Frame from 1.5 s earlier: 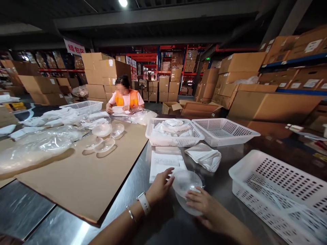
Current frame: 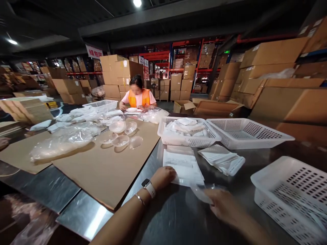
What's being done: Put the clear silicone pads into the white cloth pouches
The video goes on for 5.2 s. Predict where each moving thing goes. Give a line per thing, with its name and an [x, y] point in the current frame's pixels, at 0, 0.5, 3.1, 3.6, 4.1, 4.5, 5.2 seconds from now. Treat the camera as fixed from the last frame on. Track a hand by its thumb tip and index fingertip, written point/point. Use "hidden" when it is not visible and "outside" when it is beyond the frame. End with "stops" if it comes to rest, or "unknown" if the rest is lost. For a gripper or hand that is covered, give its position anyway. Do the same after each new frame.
clear silicone pad: [205, 193] [184, 204] hidden hidden hidden hidden hidden
white cloth pouch: [183, 168] [183, 170] [176, 198] [194, 201] [193, 204] [188, 208] [192, 225]
left hand: [175, 176]/[174, 180] [178, 180]/[178, 184] [215, 234]/[206, 228] [175, 218]/[172, 202] unknown
right hand: [216, 201]/[203, 198] [193, 212]/[191, 217] unknown

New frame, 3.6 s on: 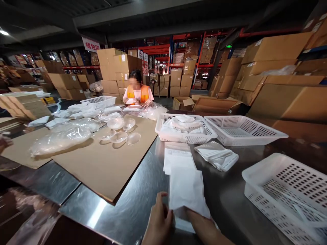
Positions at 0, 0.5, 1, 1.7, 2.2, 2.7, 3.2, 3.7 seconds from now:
white cloth pouch: [188, 194] [186, 195] [182, 199] [184, 214] [181, 235] [184, 238] stops
right hand: [181, 204]/[178, 203] [177, 216]/[174, 223] [218, 216]/[212, 220] [241, 230]/[217, 222] outside outside outside/[206, 242] [209, 242]/outside

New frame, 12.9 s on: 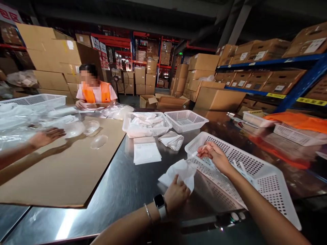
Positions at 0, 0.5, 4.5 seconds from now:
white cloth pouch: [179, 174] [181, 177] [165, 210]
left hand: [189, 196]/[192, 196] [176, 194]/[185, 186] [144, 213]/[148, 215]

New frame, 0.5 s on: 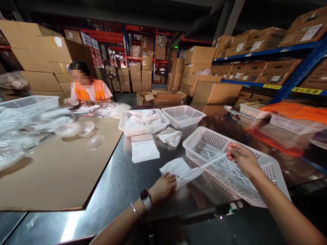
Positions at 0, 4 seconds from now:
white cloth pouch: [180, 172] [164, 206]
left hand: [175, 190]/[184, 182] [143, 211]/[147, 213]

